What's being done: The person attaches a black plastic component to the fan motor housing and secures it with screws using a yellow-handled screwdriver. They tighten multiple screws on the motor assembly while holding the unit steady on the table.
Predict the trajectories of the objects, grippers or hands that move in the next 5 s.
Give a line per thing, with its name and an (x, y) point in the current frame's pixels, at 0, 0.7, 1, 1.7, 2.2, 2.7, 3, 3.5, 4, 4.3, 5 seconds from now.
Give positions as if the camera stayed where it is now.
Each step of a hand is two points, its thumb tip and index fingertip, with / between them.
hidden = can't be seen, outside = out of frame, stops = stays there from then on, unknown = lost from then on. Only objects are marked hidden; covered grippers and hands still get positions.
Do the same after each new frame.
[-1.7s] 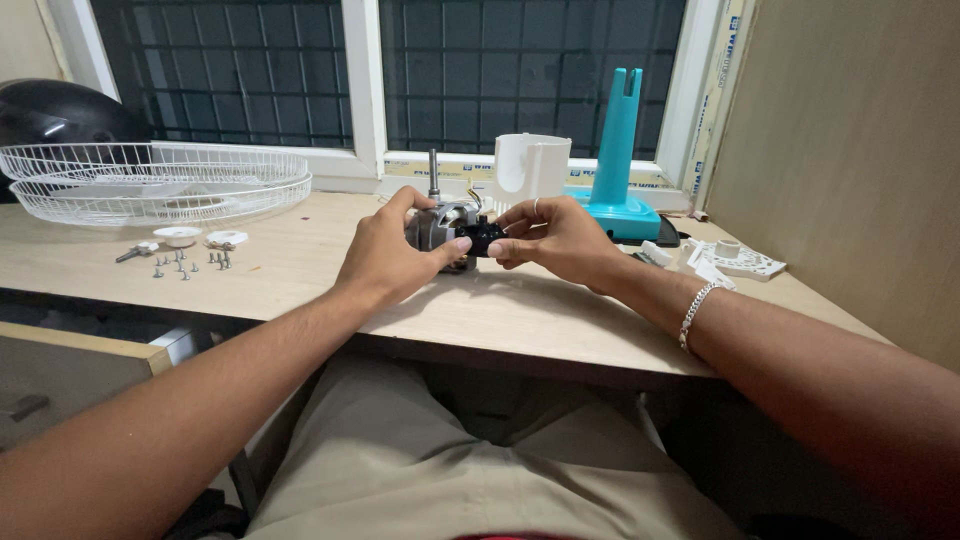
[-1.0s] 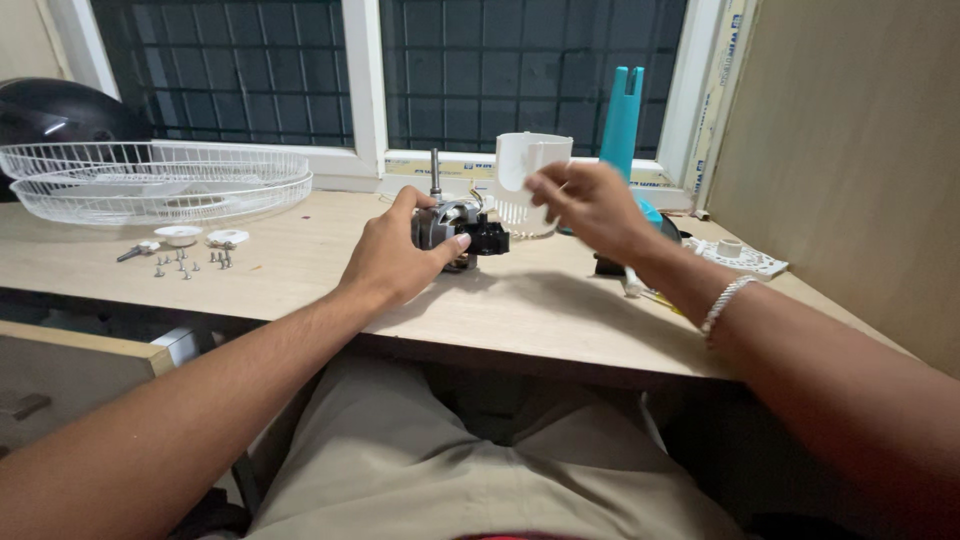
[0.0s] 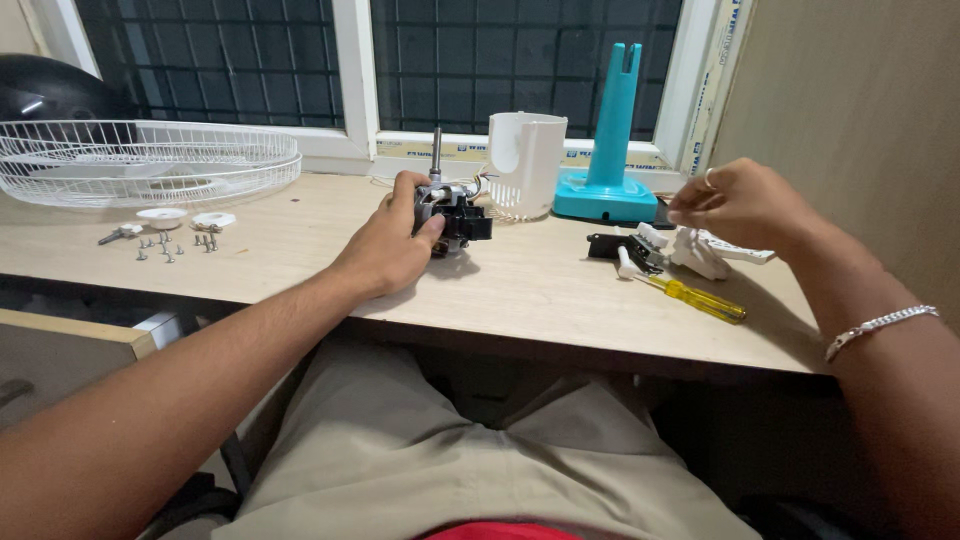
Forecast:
fan motor with black plastic bracket: (444, 216) (442, 216) (444, 217) (440, 220) (428, 220) (417, 228) (417, 228) (417, 228) (417, 228) (417, 228) (438, 236)
small metal screw: hidden (552, 210) (508, 249) (496, 239) hidden hidden hidden hidden hidden hidden hidden
small metal screw: hidden hidden hidden hidden hidden hidden hidden hidden (344, 198) (430, 175) hidden
left hand: (435, 220)/(425, 185) (442, 215)/(428, 176) (442, 219)/(428, 178) (442, 217)/(431, 184) (407, 184)/(401, 183) (197, 207)/(191, 202) (199, 232)/(192, 220) (225, 256)/(208, 235) (337, 208)/(338, 191) (429, 179)/(429, 168) (466, 265)/(479, 225)
right hand: (675, 222)/(674, 216) (560, 215)/(559, 209) (513, 258)/(512, 251) (508, 245)/(502, 239) (464, 261)/(462, 258) (307, 243)/(299, 228) (272, 262)/(277, 254) (274, 272)/(272, 267) (341, 212)/(345, 207) (429, 173)/(433, 181) (510, 215)/(509, 232)

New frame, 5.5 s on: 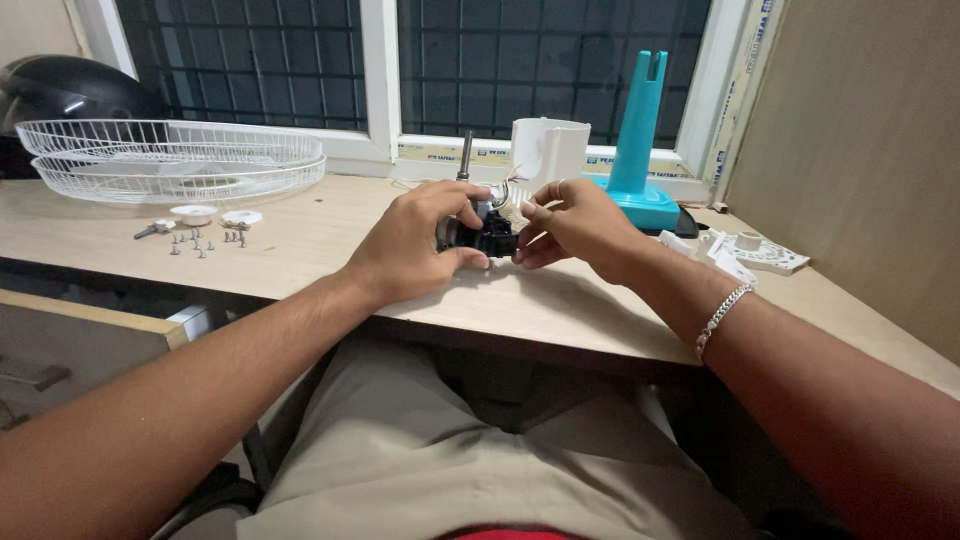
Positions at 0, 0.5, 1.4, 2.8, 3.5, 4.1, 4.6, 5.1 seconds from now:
fan motor with black plastic bracket: (473, 228) (474, 226) (473, 227) (468, 226) (449, 228) (442, 224) (442, 222) (449, 225)
left hand: (486, 267)/(471, 236) (486, 262)/(475, 220) (460, 263)/(469, 227) (452, 253)/(459, 226) (457, 256)/(468, 215) (453, 256)/(465, 207) (451, 253)/(459, 225) (455, 253)/(452, 229)
right hand: (528, 201)/(525, 216) (519, 215)/(522, 227) (513, 218)/(516, 229) (504, 197)/(499, 187) (469, 230)/(458, 219) (458, 228)/(449, 215) (458, 228)/(463, 218) (463, 201)/(469, 200)

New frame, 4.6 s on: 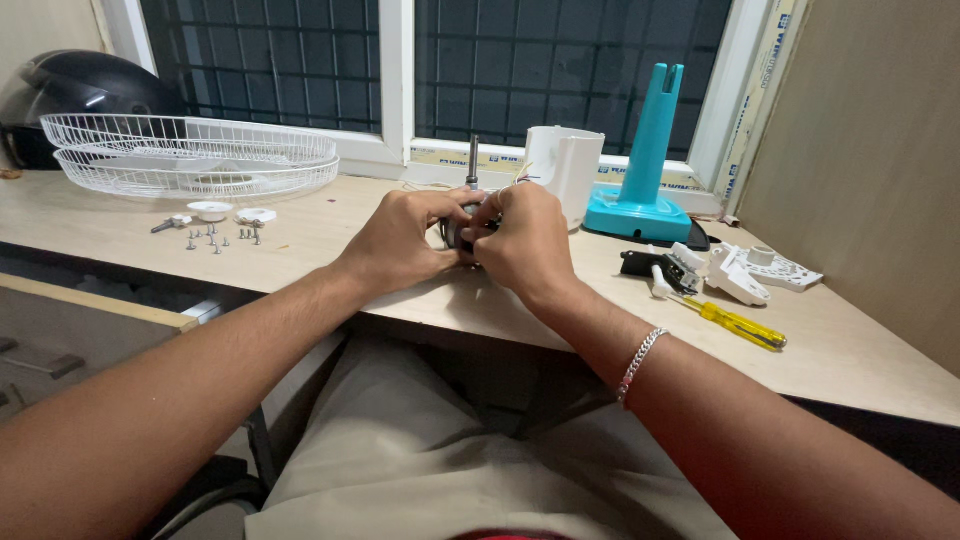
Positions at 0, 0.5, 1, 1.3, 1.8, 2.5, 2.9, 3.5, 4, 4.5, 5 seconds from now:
right hand: (473, 235)/(478, 225) (479, 208)/(484, 207) (474, 231)/(479, 217) (477, 229)/(480, 218) (485, 223)/(480, 212) (489, 214)/(491, 215) (484, 219)/(486, 218) (485, 228)/(484, 224) (489, 231)/(488, 217) stops

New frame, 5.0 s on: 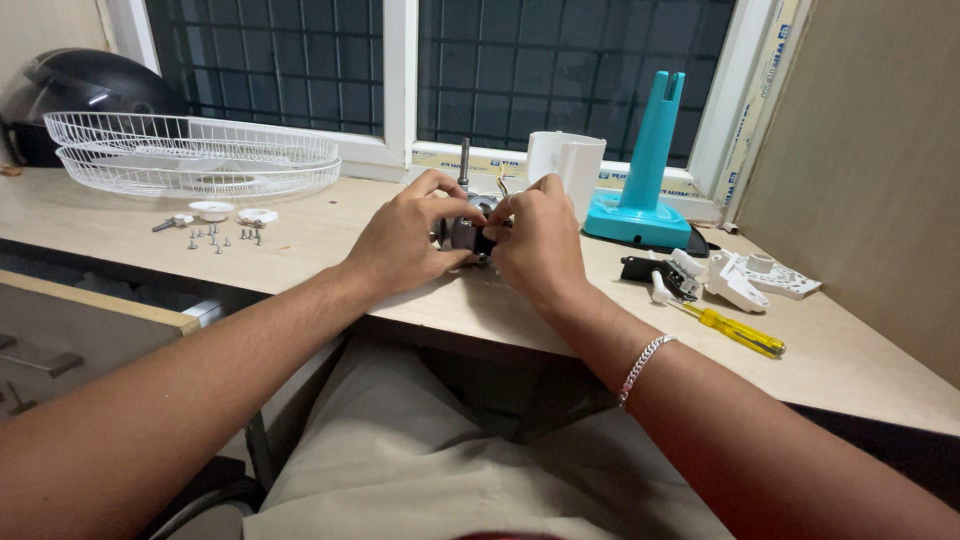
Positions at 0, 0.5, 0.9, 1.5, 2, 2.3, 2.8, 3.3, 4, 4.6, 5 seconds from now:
right hand: (493, 233)/(493, 219) (495, 232)/(494, 225) (494, 231)/(491, 223) (494, 232)/(495, 225) (494, 226)/(501, 224) (492, 233)/(498, 229) (500, 252)/(494, 228) (496, 247)/(509, 209) (488, 248)/(500, 229) (488, 243)/(489, 230) (490, 232)/(487, 225)

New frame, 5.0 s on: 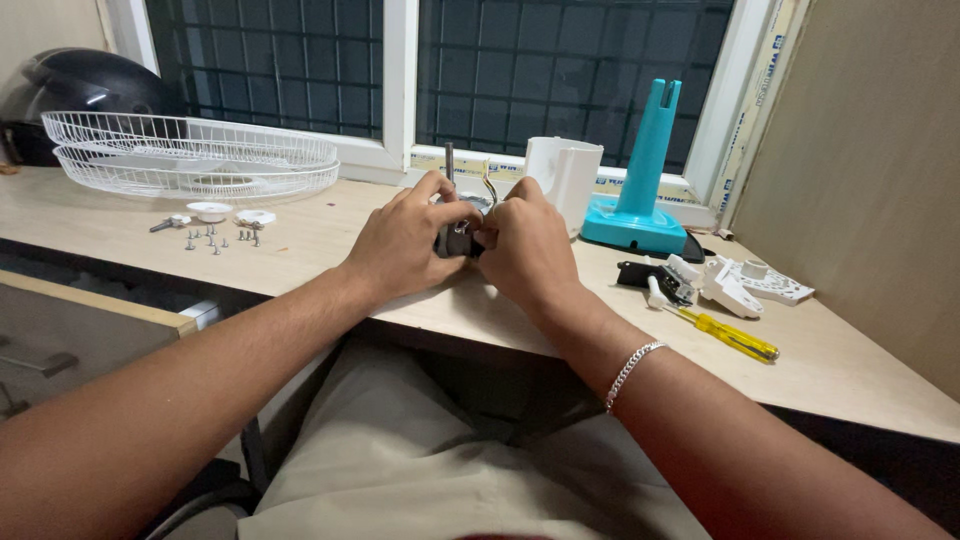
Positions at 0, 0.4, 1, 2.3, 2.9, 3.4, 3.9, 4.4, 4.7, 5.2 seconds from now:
fan motor with black plastic bracket: (458, 229) (458, 230) (457, 231) (457, 230) (457, 230) (457, 231) (458, 230) (466, 230) (473, 238) (479, 241)
left hand: (462, 260)/(471, 227) (471, 266)/(469, 228) (463, 261)/(470, 229) (468, 267)/(470, 226) (461, 262)/(468, 227) (459, 261)/(470, 227) (464, 265)/(470, 224) (463, 264)/(470, 231) (469, 272)/(476, 240) (482, 232)/(441, 193)
right hand: (487, 236)/(484, 230) (488, 247)/(485, 234) (489, 251)/(486, 233) (484, 253)/(485, 234) (487, 240)/(483, 225) (485, 243)/(483, 229) (483, 248)/(484, 223) (499, 257)/(511, 207) (510, 264)/(525, 220) (519, 263)/(532, 220)

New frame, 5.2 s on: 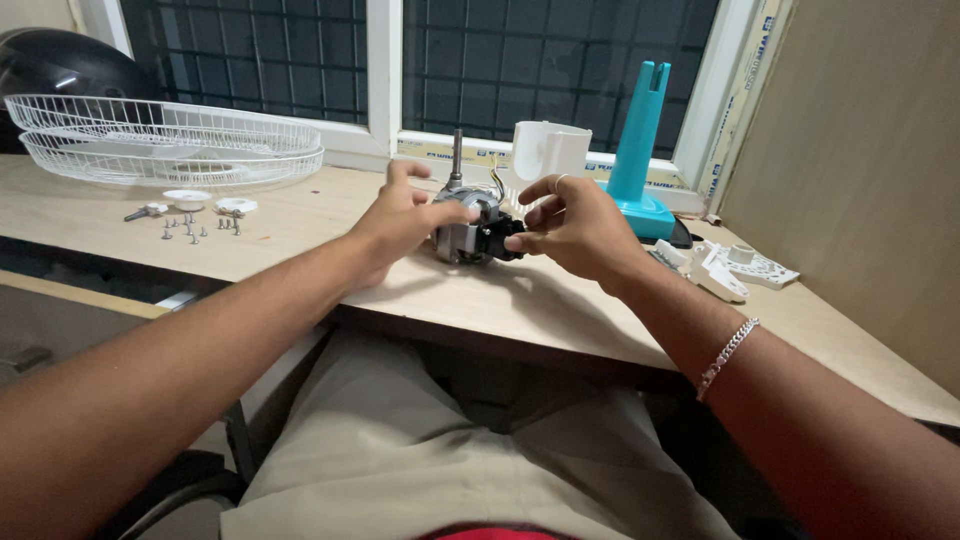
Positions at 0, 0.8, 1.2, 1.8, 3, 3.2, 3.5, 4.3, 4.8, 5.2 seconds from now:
yellow-handled screwdriver: (720, 316) (720, 316) (720, 316) (720, 316) (532, 246) stops
left hand: (472, 216)/(429, 176) (466, 193)/(466, 211) (478, 220)/(472, 224) (472, 215)/(467, 229) stops
right hand: (509, 247)/(523, 203) (506, 249)/(523, 206) (505, 251)/(522, 207) (610, 246)/(613, 238) (527, 260)/(518, 234) (526, 264)/(517, 249) (526, 265)/(518, 248) (525, 256)/(518, 240) (512, 278)/(521, 248) (520, 259)/(525, 239)

